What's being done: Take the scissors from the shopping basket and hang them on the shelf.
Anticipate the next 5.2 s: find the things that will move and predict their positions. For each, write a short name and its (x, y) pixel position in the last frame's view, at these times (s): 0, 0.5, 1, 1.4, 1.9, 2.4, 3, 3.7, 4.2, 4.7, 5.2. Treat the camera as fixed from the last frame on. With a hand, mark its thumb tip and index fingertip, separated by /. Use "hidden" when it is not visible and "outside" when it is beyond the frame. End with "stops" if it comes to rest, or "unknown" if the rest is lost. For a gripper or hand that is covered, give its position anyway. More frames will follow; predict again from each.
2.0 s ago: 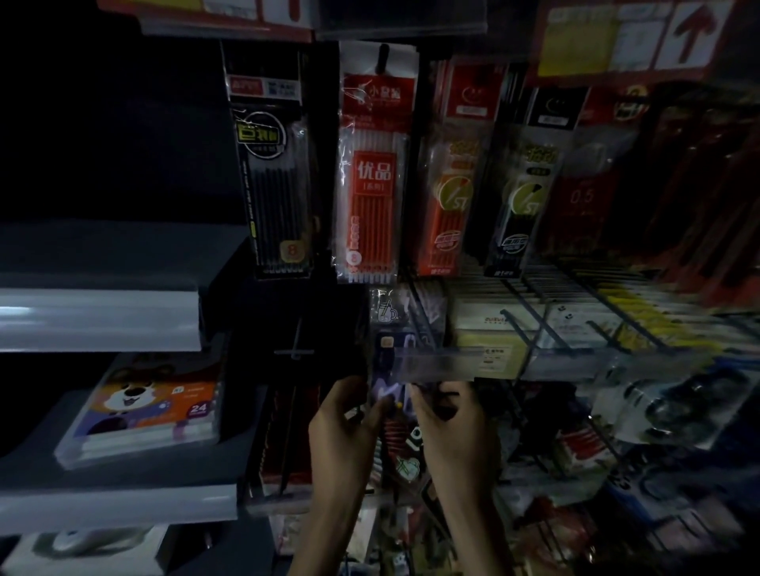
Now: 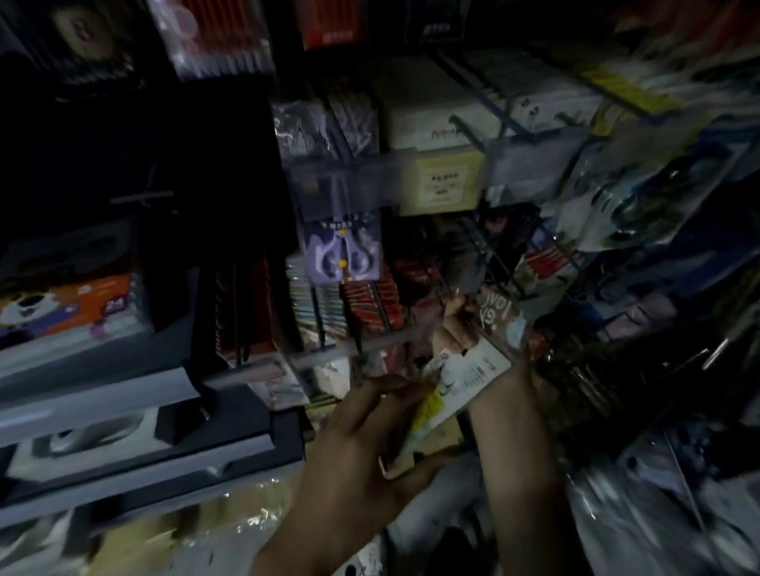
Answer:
teal scissors pack: hidden (445, 377) (449, 387) (440, 344) (443, 332) (412, 317) (375, 277) (371, 262) (363, 257) (364, 257) (355, 238)

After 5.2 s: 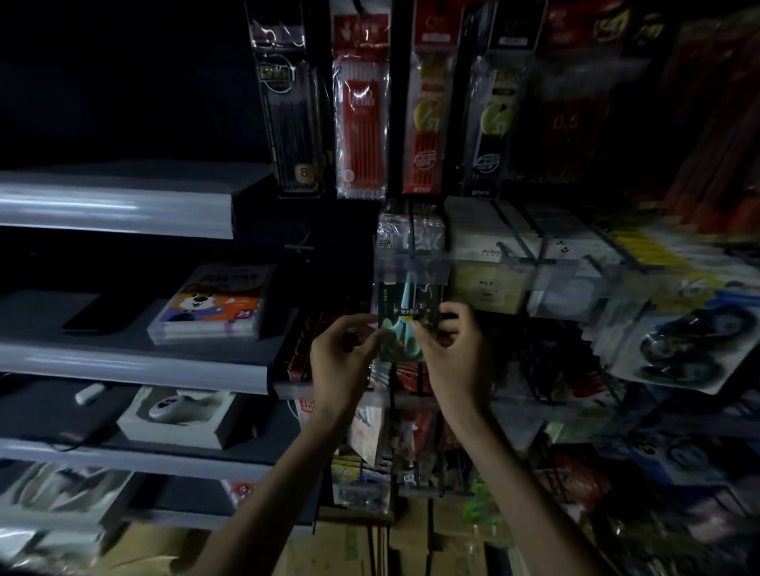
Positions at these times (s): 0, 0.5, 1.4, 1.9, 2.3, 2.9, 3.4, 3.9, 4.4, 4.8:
teal scissors pack: (407, 305) (406, 294) (408, 288) (408, 288) (406, 295) hidden hidden hidden hidden hidden
left hand: (385, 331)/(379, 321) (379, 320)/(372, 311) (389, 320)/(379, 297) (387, 319)/(377, 313) (384, 341)/(371, 325) outside/(61, 555) outside unknown
right hand: (412, 317)/(439, 305) (407, 310)/(431, 310) (409, 309)/(441, 292) (415, 317)/(444, 299) (428, 348)/(449, 324) (100, 555)/(121, 499) outside outside unknown

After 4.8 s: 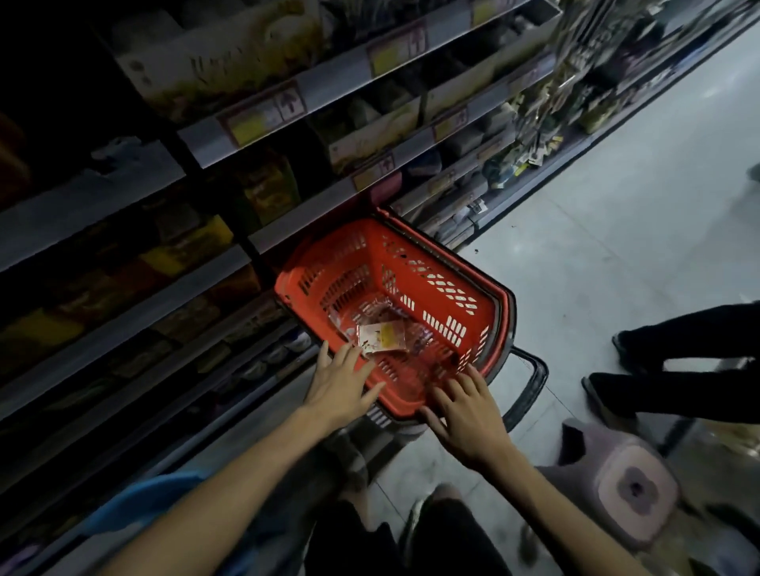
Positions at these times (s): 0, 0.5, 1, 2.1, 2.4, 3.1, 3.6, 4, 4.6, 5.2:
purple scissors pack: (382, 336) (382, 336) (382, 336) (382, 336) (369, 309) (369, 316) (387, 307) (398, 305) (500, 362) outside
pink scissors pack: hidden hidden hidden (404, 320) (415, 309) (420, 304) (430, 289) (455, 300) (580, 431) outside
left hand: (383, 382)/(372, 365) (376, 364)/(359, 369) (373, 362)/(361, 366) (385, 341)/(375, 333) (389, 329)/(375, 313) (374, 326)/(367, 325) (397, 309)/(400, 306) (427, 311)/(421, 303) (546, 420)/(535, 381) outside
right hand: (423, 405)/(436, 402) (404, 358)/(401, 352) (393, 342)/(385, 330) (408, 323)/(418, 326) (430, 312)/(438, 315) (434, 318)/(430, 313) (447, 308)/(444, 303) (458, 320)/(458, 317) (636, 388)/(620, 373) outside

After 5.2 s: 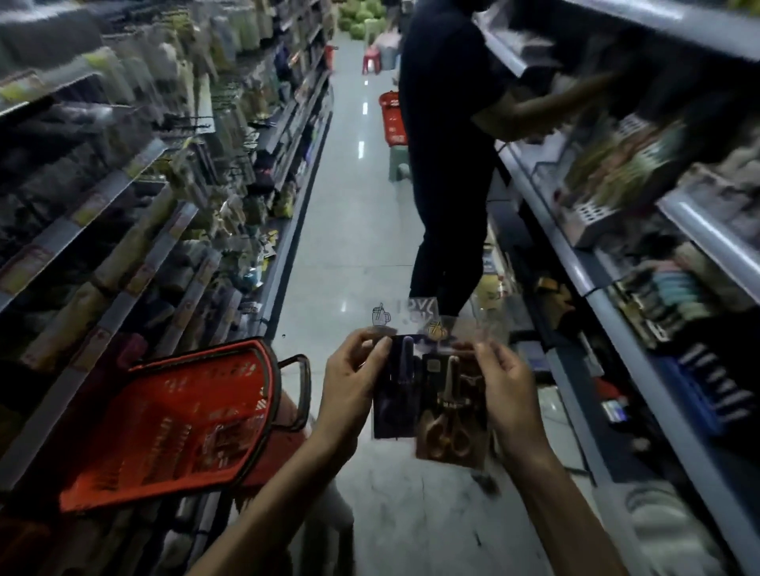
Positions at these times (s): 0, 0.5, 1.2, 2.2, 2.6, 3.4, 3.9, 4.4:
purple scissors pack: (399, 374) (607, 475) hidden hidden hidden hidden hidden hidden
pink scissors pack: (452, 398) outside hidden hidden hidden hidden hidden hidden
left hand: (384, 343)/(394, 340) (585, 415)/(596, 421) unknown
right hand: (479, 338)/(457, 343) outside unknown

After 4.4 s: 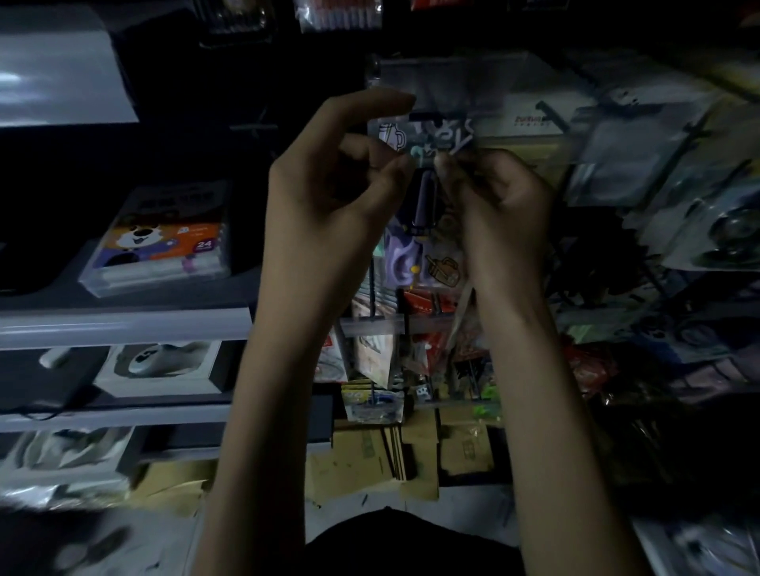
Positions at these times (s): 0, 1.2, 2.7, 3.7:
purple scissors pack: (422, 208) (419, 209) (416, 189) (407, 183)
pink scissors pack: (451, 276) (479, 257) hidden (433, 287)
left hand: (403, 163)/(400, 110) (396, 228)/(388, 199) (399, 223)/(371, 205) (394, 222)/(376, 206)
right hand: (445, 161)/(445, 164) (441, 171)/(433, 179) (428, 193)/(449, 192) (423, 201)/(438, 204)

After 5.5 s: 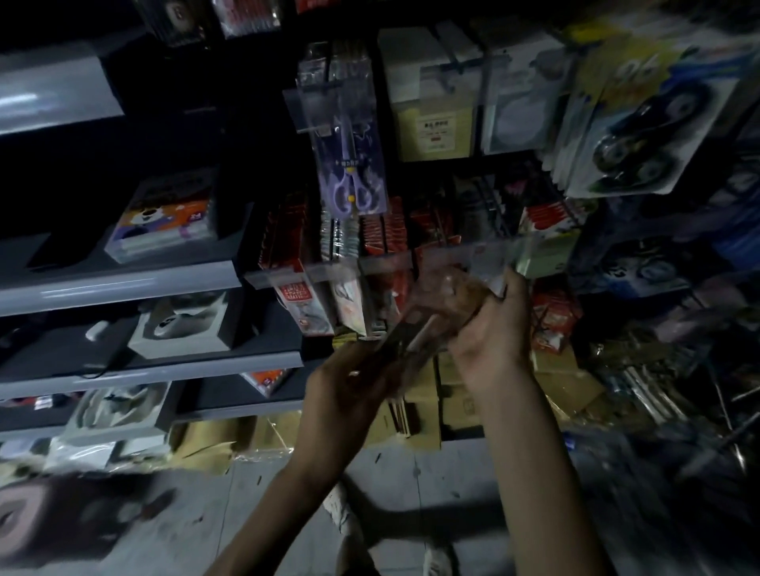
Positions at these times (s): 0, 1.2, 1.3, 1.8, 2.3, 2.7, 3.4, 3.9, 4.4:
pink scissors pack: (427, 327) (394, 232) (388, 227) (351, 191) (335, 178) (338, 171) (346, 181) (347, 181) (345, 161)
left hand: (397, 367)/(397, 354) (309, 155)/(306, 149) (307, 146)/(310, 146) (275, 93)/(291, 80) (271, 97)/(288, 82) (275, 107)/(289, 81) (319, 184)/(300, 165) (331, 201)/(326, 204) (332, 175)/(322, 177)
right hand: (506, 266)/(455, 270) (394, 171)/(395, 179) (390, 167)/(391, 174) (365, 131)/(363, 143) (350, 110)/(349, 129) (346, 108)/(350, 119) (345, 109)/(353, 127) (351, 180)/(369, 170) (342, 156)/(367, 152)

